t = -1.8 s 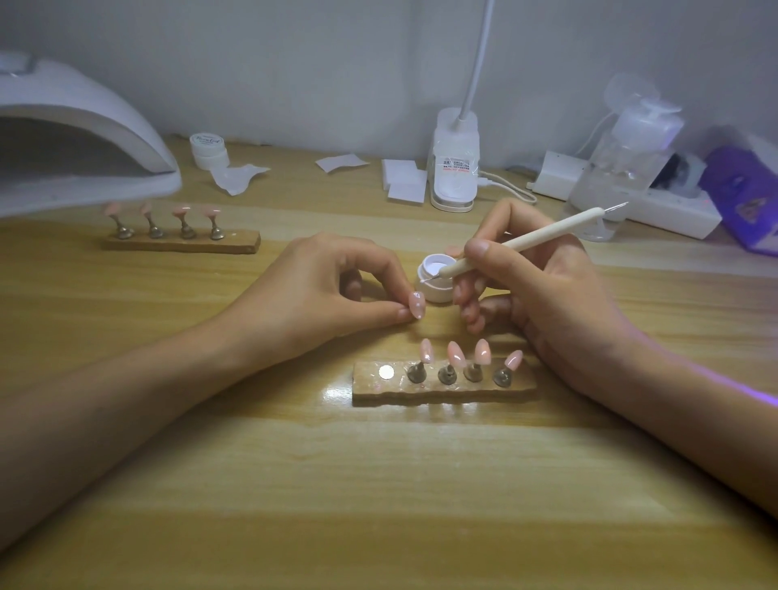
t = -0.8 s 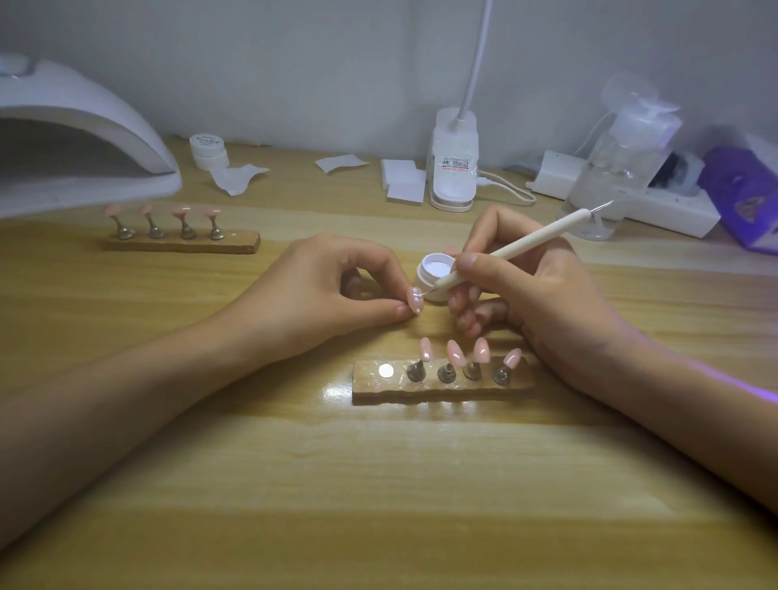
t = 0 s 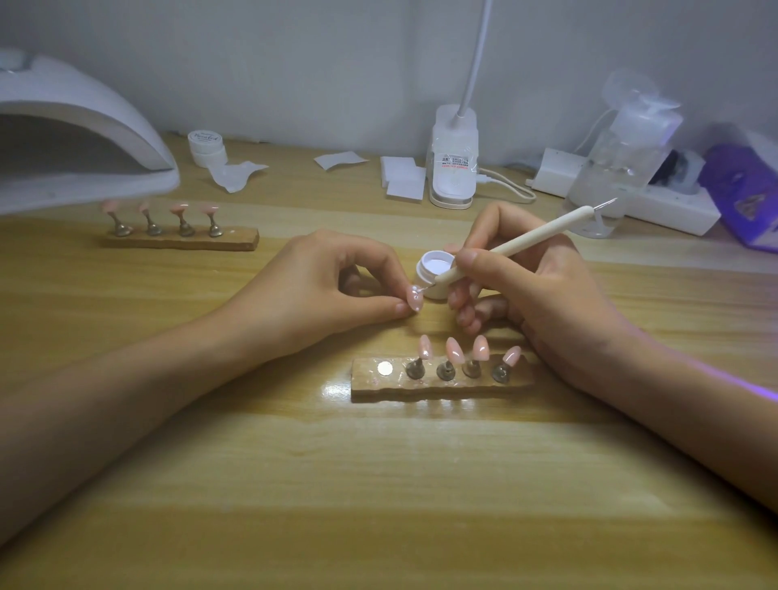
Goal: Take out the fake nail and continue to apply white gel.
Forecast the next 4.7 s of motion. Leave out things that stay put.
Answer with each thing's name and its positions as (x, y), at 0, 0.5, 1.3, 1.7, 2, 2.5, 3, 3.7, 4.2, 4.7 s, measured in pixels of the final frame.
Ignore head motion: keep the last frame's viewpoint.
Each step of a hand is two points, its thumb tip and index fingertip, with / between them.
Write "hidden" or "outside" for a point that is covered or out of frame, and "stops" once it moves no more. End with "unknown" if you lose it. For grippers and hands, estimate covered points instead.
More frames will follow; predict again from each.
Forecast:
white dotting pen: (515, 246) (542, 234) (510, 253) (510, 253) (513, 252) (525, 241) (536, 226) (534, 227) (535, 227) (561, 207)
pink fake nail on metal stand: (415, 298) (414, 299) (415, 298) (414, 298) (414, 299) (413, 299) (383, 304) (382, 357) stops
pink fake nail on metal stand: (422, 353) (422, 353) (422, 353) (422, 353) (422, 353) (422, 353) (422, 353) (422, 353) (423, 354) (395, 252)
left hand: (416, 310)/(418, 308) (418, 309)/(420, 307) (414, 309)/(419, 307) (413, 311)/(417, 309) (414, 312)/(416, 309) (414, 313)/(419, 310) (395, 320)/(390, 307) (395, 376)/(387, 364) (426, 376)/(422, 363) (425, 280)/(414, 278)
right hand: (450, 257)/(471, 269) (468, 232)/(494, 248) (442, 268)/(469, 278) (443, 268)/(469, 278) (445, 265)/(471, 278) (457, 248)/(482, 261) (480, 228)/(505, 244) (480, 228)/(501, 247) (478, 225)/(503, 241) (493, 199)/(521, 224)

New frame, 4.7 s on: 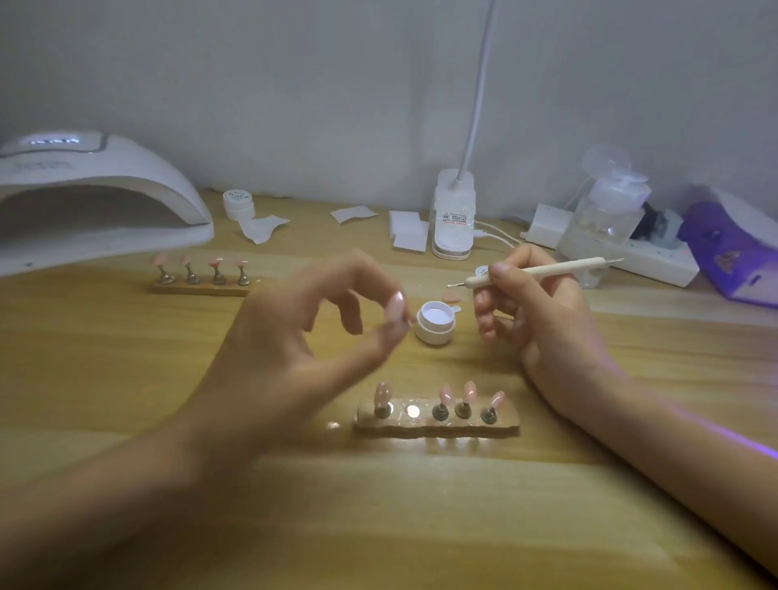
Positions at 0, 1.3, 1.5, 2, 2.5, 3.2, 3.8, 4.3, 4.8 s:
white dotting pen: (536, 273) (531, 265) (529, 266) (504, 292) (496, 299) stops
pink fake nail on metal stand: (395, 309) (412, 341) stops
left hand: (417, 337)/(409, 334) (408, 353)/(413, 348) (410, 355)/(412, 351) (411, 357)/(410, 354) stops
right hand: (480, 263)/(502, 286) (486, 255)/(502, 274) (486, 255)/(501, 274) (458, 291)/(475, 305) (448, 302)/(466, 317) (441, 306)/(459, 318) (439, 309)/(457, 320) (439, 308)/(457, 321) (444, 303)/(462, 316)

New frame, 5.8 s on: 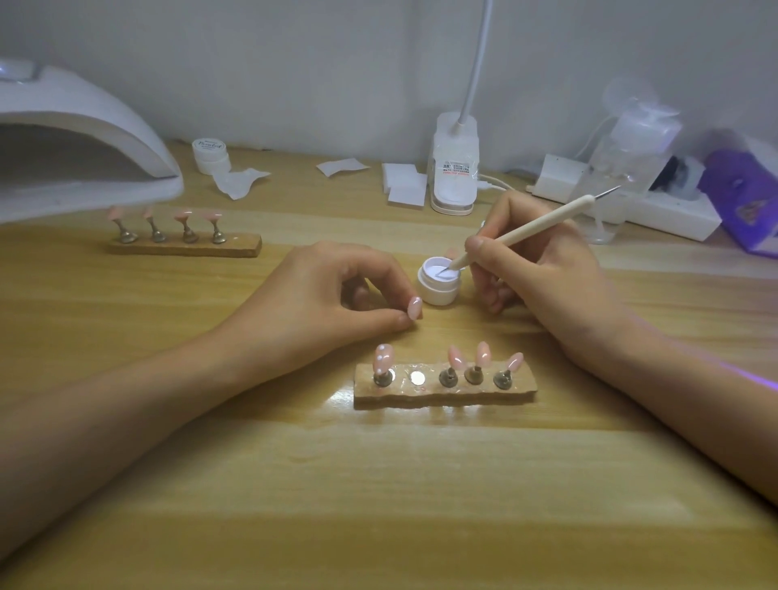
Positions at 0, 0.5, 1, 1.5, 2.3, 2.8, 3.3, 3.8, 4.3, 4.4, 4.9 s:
white dotting pen: (523, 232) (521, 232) (558, 205) (551, 208) (509, 250) (507, 250) (518, 243) (517, 245) (507, 254) stops
right hand: (465, 239)/(488, 252) (461, 240)/(485, 254) (499, 191)/(517, 221) (499, 194)/(513, 223) (448, 254)/(472, 272) (446, 256)/(465, 274) (458, 242)/(481, 263) (455, 245)/(479, 264) (446, 261)/(467, 277) stops

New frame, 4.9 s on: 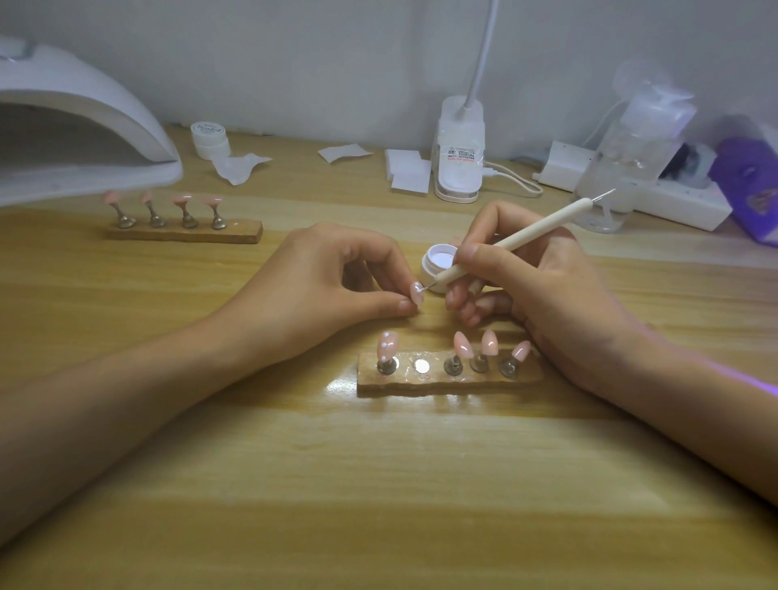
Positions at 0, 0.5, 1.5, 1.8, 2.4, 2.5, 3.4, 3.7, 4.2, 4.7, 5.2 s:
white dotting pen: (515, 241) (522, 237) (513, 245) (512, 245) (519, 241) (524, 237) (514, 241) (520, 238) (532, 230) (542, 219) (548, 214)
pink fake nail on metal stand: (417, 293) (416, 293) (416, 293) (417, 293) (416, 294) (416, 293) (417, 294) (417, 295) (418, 298) (410, 284) (439, 358)
left hand: (420, 311)/(417, 306) (421, 311)/(418, 306) (421, 311)/(419, 306) (419, 311)/(417, 304) (419, 311)/(418, 304) (419, 311)/(417, 305) (419, 312)/(417, 307) (419, 313)/(417, 306) (422, 314)/(417, 309) (419, 303)/(413, 290) (456, 373)/(449, 365)
right hand: (449, 251)/(468, 265) (456, 241)/(479, 261) (442, 257)/(473, 276) (441, 257)/(473, 274) (452, 249)/(480, 266) (457, 245)/(485, 263) (450, 252)/(469, 266) (453, 243)/(477, 261) (467, 228)/(495, 251) (481, 216)/(507, 238) (491, 208)/(517, 229)

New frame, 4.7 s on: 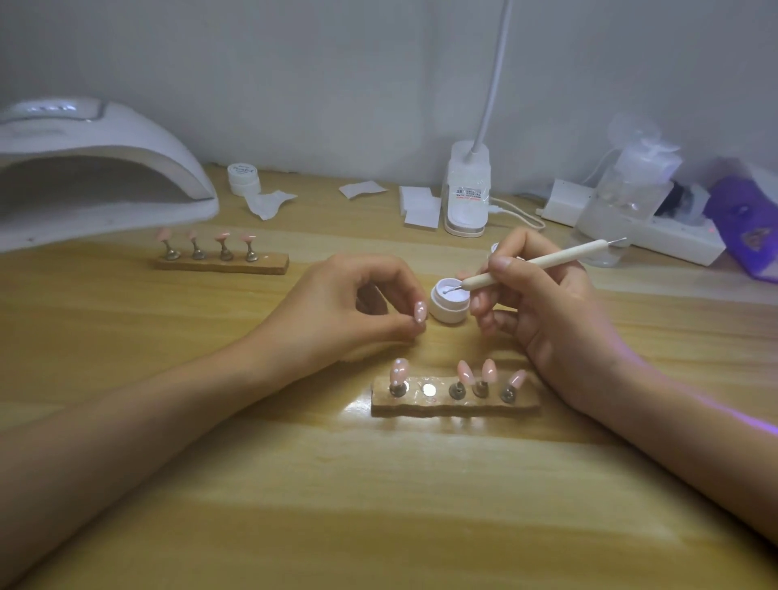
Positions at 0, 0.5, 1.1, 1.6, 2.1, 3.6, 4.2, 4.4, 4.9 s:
white dotting pen: (535, 264) (540, 260) (538, 261) (539, 260) (544, 257) (530, 252) (554, 238) (551, 241) (547, 244)
pink fake nail on metal stand: (399, 376) (399, 376) (399, 376) (384, 381) stops
pink fake nail on metal stand: (419, 315) (444, 384) (434, 376) (418, 382) stops
pink fake nail on metal stand: (463, 377) (463, 377) (463, 377) (447, 381) (450, 396) (414, 270) (431, 304) (428, 316) (431, 325)
wooden nail holder block: (455, 395) (455, 395) (453, 397) (439, 400) stops
left hand: (427, 333)/(422, 321) (458, 398)/(452, 391) (442, 424)/(441, 379) (449, 409)/(450, 388) (447, 401)/(451, 399) (420, 283)/(427, 283) (429, 318)/(434, 318) (430, 326)/(432, 327) (431, 336)/(434, 337)
right hand: (483, 259)/(504, 280) (491, 252)/(514, 272) (490, 254)/(512, 273) (487, 250)/(516, 273) (497, 248)/(516, 268) (477, 252)/(502, 270) (506, 229)/(522, 250) stops

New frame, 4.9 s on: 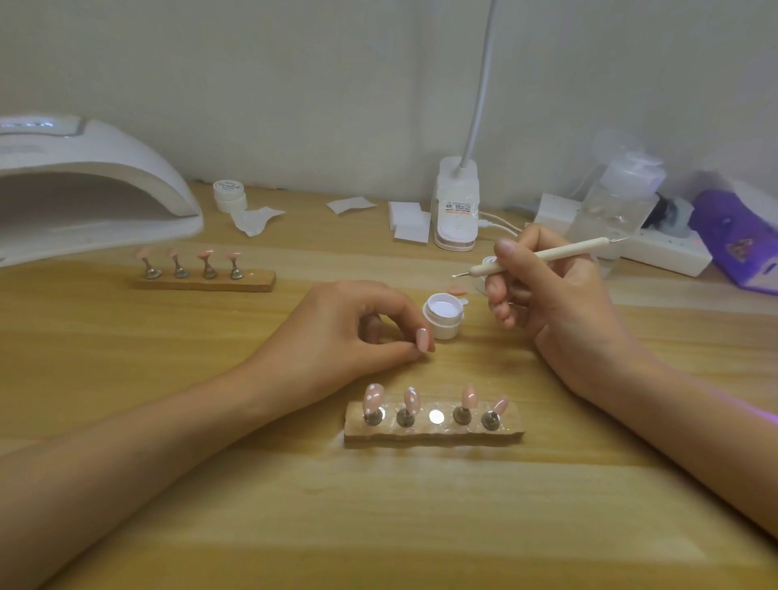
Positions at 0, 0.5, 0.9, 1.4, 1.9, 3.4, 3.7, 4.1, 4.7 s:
white dotting pen: (540, 257) (517, 289) (512, 292) (511, 292) (516, 290) (511, 297) (510, 297) (518, 295) (511, 300)
right hand: (497, 241)/(518, 267) (462, 288)/(485, 308) (454, 293)/(476, 311) (451, 295)/(472, 312) (458, 288)/(480, 308) (453, 304)/(473, 320) (451, 304)/(474, 320) (460, 296)/(482, 314) (452, 307)/(476, 323)

